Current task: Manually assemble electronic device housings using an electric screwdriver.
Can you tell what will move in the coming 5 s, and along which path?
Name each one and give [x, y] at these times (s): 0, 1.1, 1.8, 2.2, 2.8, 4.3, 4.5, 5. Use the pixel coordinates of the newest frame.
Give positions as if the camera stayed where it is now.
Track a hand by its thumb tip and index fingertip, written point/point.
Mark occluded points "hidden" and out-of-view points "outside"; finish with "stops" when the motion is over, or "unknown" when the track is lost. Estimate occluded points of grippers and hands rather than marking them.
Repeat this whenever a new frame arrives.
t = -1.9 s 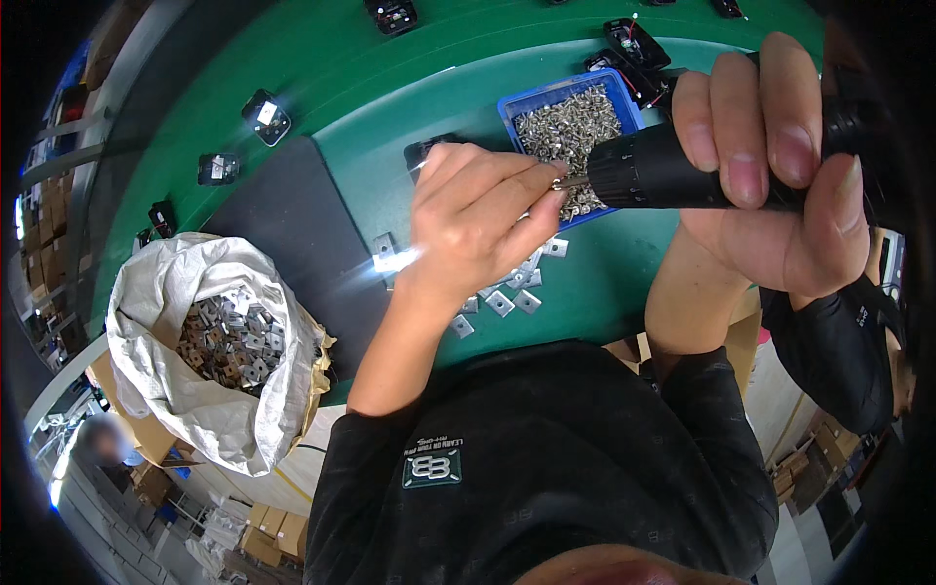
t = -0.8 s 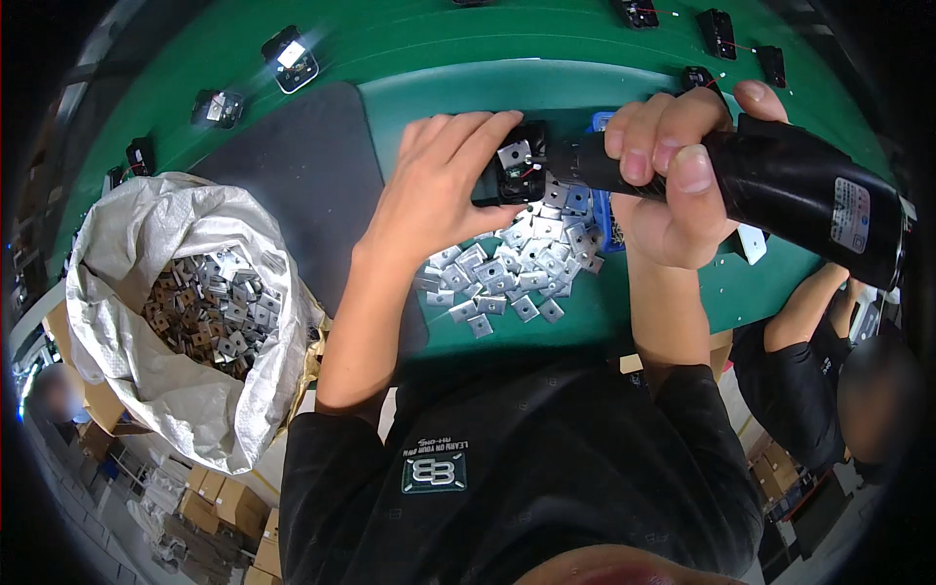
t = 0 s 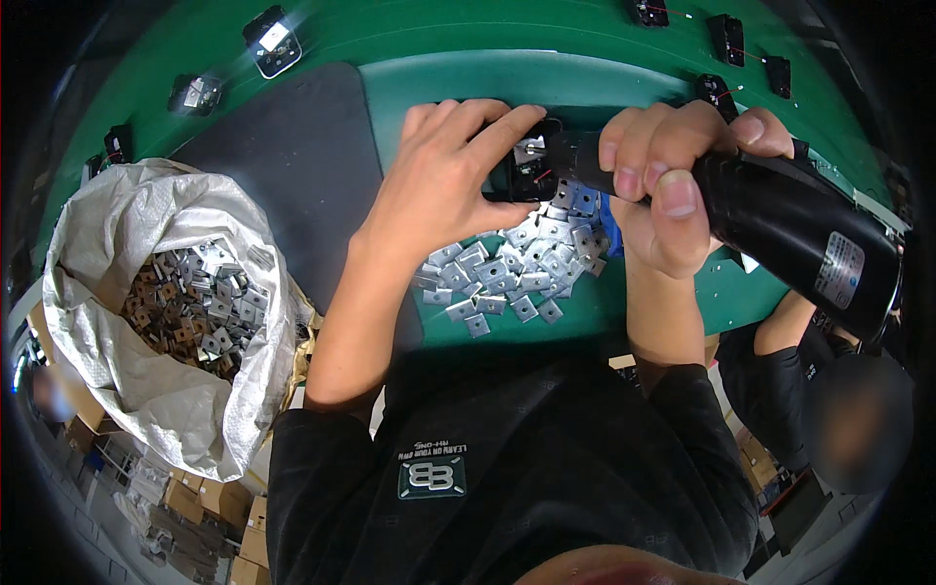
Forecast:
black electric screwdriver: [739, 202] [766, 49] [759, 54] [755, 50] [832, 164] [830, 160] [851, 203] [832, 215]
black plastic housing: [524, 164] hidden hidden hidden [177, 97] stops
black plastic housing: hidden hidden hidden hidden outside [359, 4] [501, 147] [527, 162]
small square metal plate: hidden hidden hidden hidden [473, 202] outside [483, 131] [490, 141]
left hand: [518, 205]/[534, 113] [472, 57]/outside [477, 93]/[445, 33] [449, 227]/[434, 186] [465, 203]/[471, 185] [340, 5]/outside [451, 127]/[451, 91] [624, 201]/[638, 169]
right hand: [661, 175]/[752, 99] [726, 120]/[763, 71] [731, 129]/[751, 65] [722, 122]/[754, 64] [769, 140]/[781, 71] [784, 146]/[791, 73] [843, 229]/[877, 153] [847, 180]/[846, 106]

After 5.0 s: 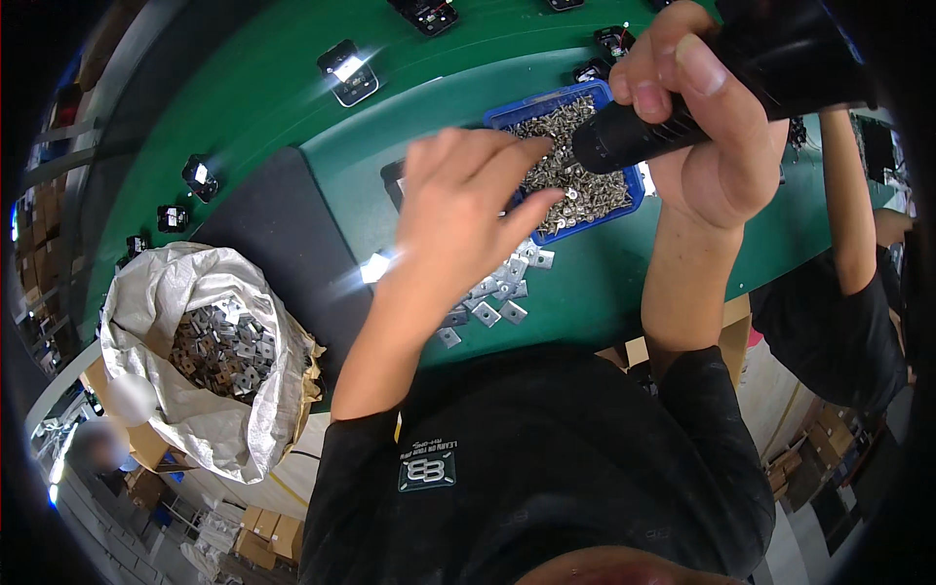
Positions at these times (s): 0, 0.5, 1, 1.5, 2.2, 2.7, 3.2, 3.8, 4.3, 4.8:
black electric screwdriver: [717, 88] [757, 122] [755, 191] [746, 215] [728, 212] [721, 205] [598, 128] [540, 106] [524, 106] [515, 128]
black plastic housing: [398, 184] [398, 184] [398, 184] [398, 184] [398, 184] [398, 184] [430, 185] [422, 186] [409, 189] [395, 196]
small square metal plate: [406, 175] [415, 181] [415, 181] [415, 181] [415, 181] [415, 181] [429, 176] [425, 177] [414, 179] [402, 186]
small silver screw: hidden [566, 164] [569, 194] [548, 207] [525, 209] [510, 212] [407, 188] [389, 185] [386, 184] hidden
left hand: [536, 187]/[534, 153] [548, 178]/[557, 159] [550, 203]/[561, 183] [537, 208]/[563, 190] [527, 215]/[546, 186] [522, 248]/[494, 150] [443, 224]/[418, 142] [460, 224]/[433, 141] stops

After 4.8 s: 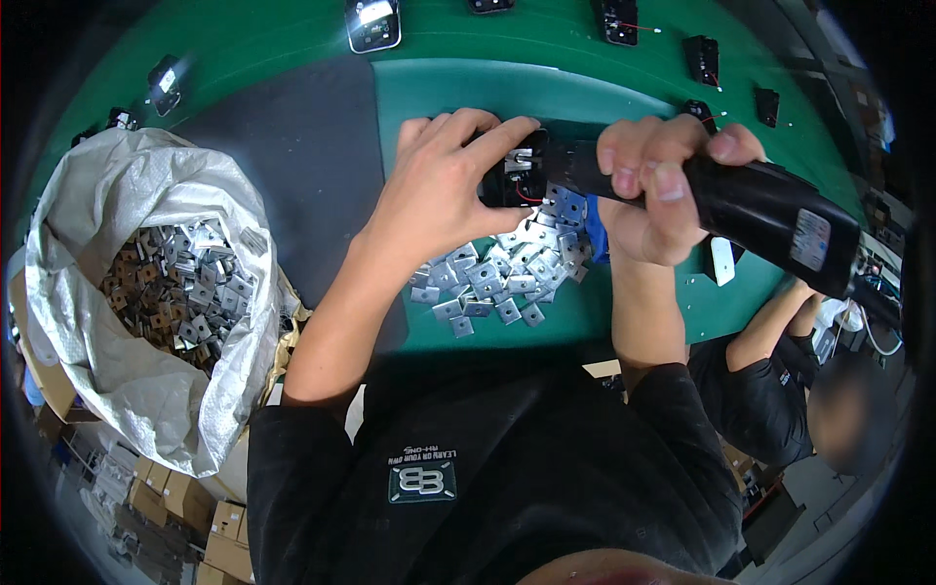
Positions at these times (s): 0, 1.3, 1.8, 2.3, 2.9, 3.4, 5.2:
black electric screwdriver: [717, 193] [798, 181] [807, 188] [782, 124] [779, 113] [777, 124] [822, 273]
black plastic housing: [516, 168] [479, 22] stops
black plastic housing: [601, 15] [601, 15] [601, 15] outside [480, 141] [493, 151] [527, 150]
small square metal plate: [518, 159] [562, 33] stops
small square metal plate: hidden [538, 199] outside hidden hidden [462, 129] [533, 148]
left hand: [513, 212]/[529, 126] [539, 207]/[544, 182] [449, 12]/[411, 9] outside [427, 101]/[424, 69] [454, 122]/[461, 94] [621, 225]/[621, 210]
right hand: [655, 169]/[730, 139] [731, 146]/[770, 96] [759, 155]/[791, 114] [746, 149]/[777, 104] [741, 134]/[773, 107] [737, 142]/[777, 107] [867, 256]/[872, 196]

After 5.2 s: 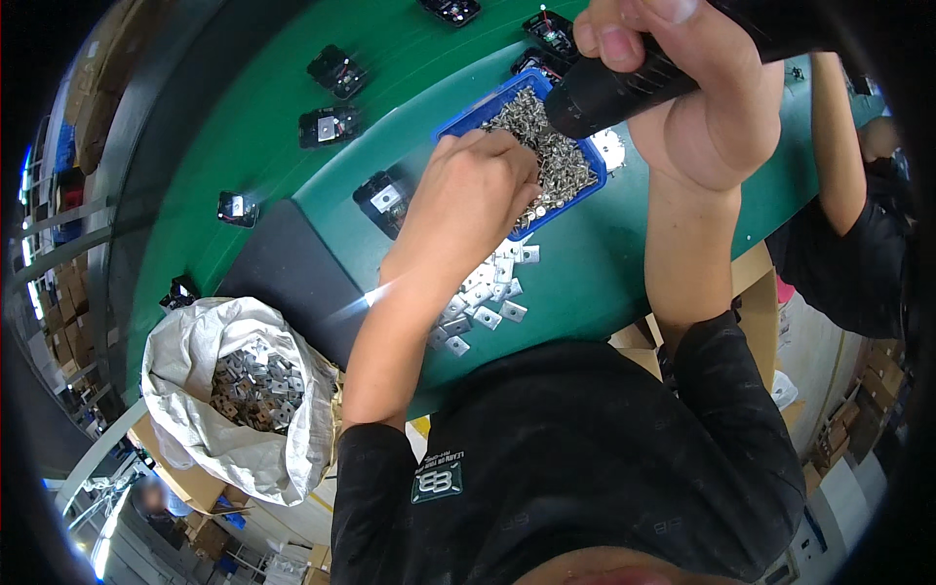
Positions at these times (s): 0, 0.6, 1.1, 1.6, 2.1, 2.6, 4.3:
black electric screwdriver: [680, 58] [675, 112] [676, 113] [638, 104] [555, 115] [387, 121] [407, 98]
small silver screw: hidden [529, 188] [512, 208] [474, 210] [408, 226] [336, 219] hidden
left hand: [534, 191]/[524, 178] [518, 199]/[513, 181] [527, 213]/[509, 177] [510, 203]/[489, 188] [477, 216]/[420, 165] [428, 222]/[377, 164] [425, 201]/[380, 141]

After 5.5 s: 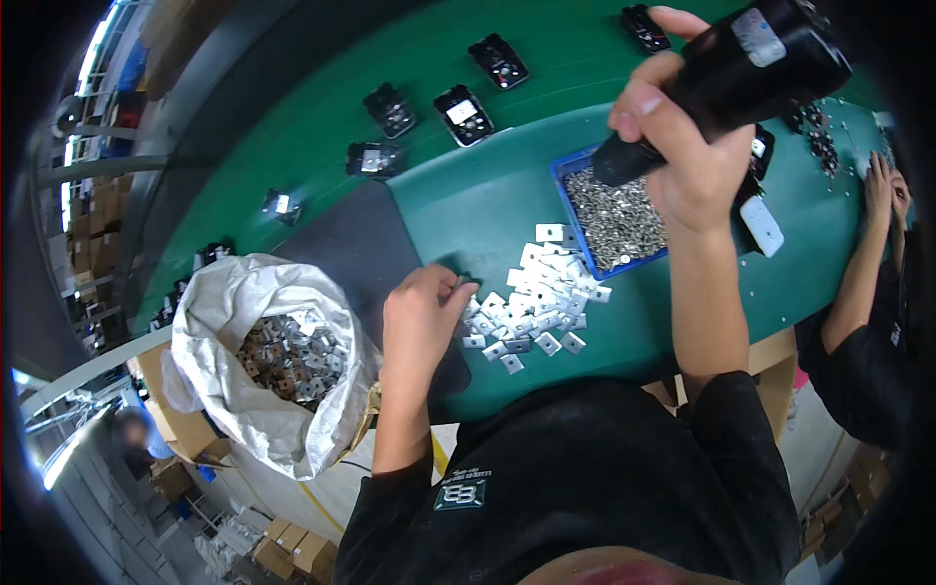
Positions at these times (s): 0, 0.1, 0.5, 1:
small square metal plate: [465, 290] [444, 256] [369, 111] hidden
left hand: [465, 288]/[446, 281] [445, 261]/[427, 257] [366, 118]/[356, 114] [374, 114]/[363, 101]
right hand: [622, 92]/[636, 63] [634, 92]/[636, 88] [645, 101]/[650, 19] [629, 110]/[632, 22]

